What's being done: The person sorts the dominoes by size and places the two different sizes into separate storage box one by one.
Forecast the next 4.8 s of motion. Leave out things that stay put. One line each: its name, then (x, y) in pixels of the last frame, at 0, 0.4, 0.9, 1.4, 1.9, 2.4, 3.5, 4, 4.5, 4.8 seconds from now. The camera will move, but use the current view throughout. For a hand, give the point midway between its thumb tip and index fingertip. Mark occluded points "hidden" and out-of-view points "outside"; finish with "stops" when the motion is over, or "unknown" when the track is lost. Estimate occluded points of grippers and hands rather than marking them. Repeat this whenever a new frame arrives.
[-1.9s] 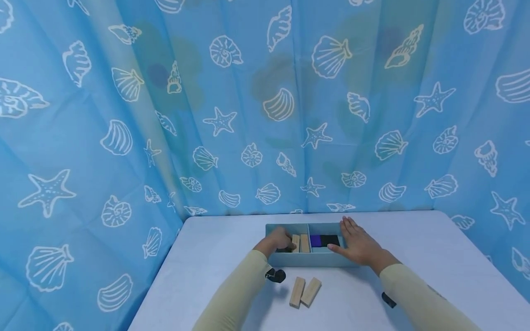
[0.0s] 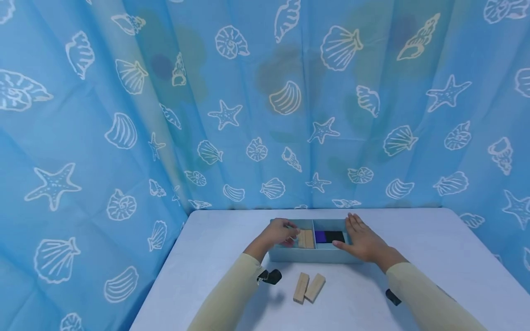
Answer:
large wooden domino block: (301, 287) (301, 287) (301, 287) (301, 286) (301, 287) (302, 288) (303, 282) (300, 272) (292, 256) (290, 248)
left hand: (302, 228) (301, 235) (306, 263) (303, 277) (305, 280) (305, 281) (305, 274) (302, 262) (295, 248) (292, 240)

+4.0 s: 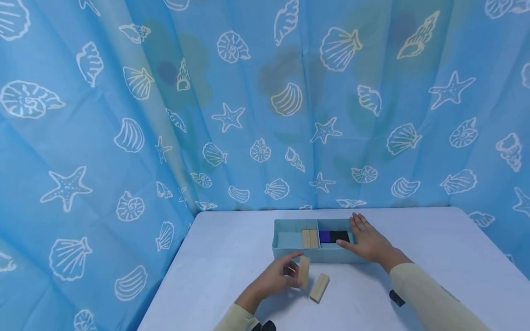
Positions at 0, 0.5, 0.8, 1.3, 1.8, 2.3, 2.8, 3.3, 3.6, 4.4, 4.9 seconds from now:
large wooden domino block: (304, 271) (296, 256) (293, 247) (294, 234) (297, 230) (297, 229) (302, 230) (300, 235) stops
left hand: (306, 262) (298, 248) (296, 240) (296, 227) (298, 225) (299, 223) (302, 226) (300, 229) (298, 230) (297, 235) (299, 236)

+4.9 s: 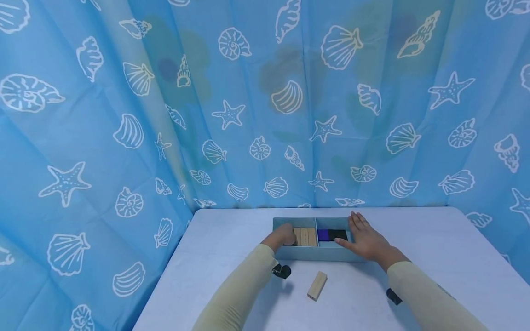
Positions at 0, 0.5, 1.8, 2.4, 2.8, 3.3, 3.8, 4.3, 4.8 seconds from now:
left hand: (298, 234) (297, 231) (297, 227) (302, 241) (306, 252) (312, 267) (318, 273) stops

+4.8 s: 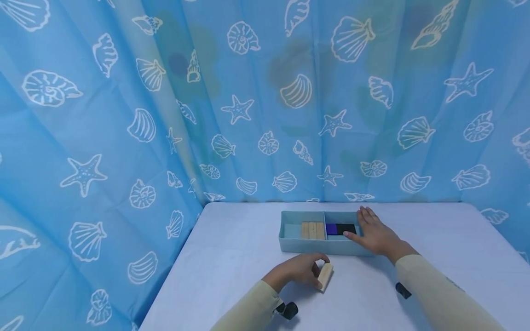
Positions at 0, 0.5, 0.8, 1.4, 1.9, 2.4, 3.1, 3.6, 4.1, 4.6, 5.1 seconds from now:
large wooden domino block: (325, 277) (330, 279) (328, 278) (327, 278) (325, 277) (316, 269) (300, 248) (294, 239) (290, 229) (293, 221) (297, 223)
left hand: (327, 270) (330, 272) (331, 273) (329, 273) (327, 270) (319, 263) (303, 243) (297, 235) (295, 225) (296, 216) (302, 218)

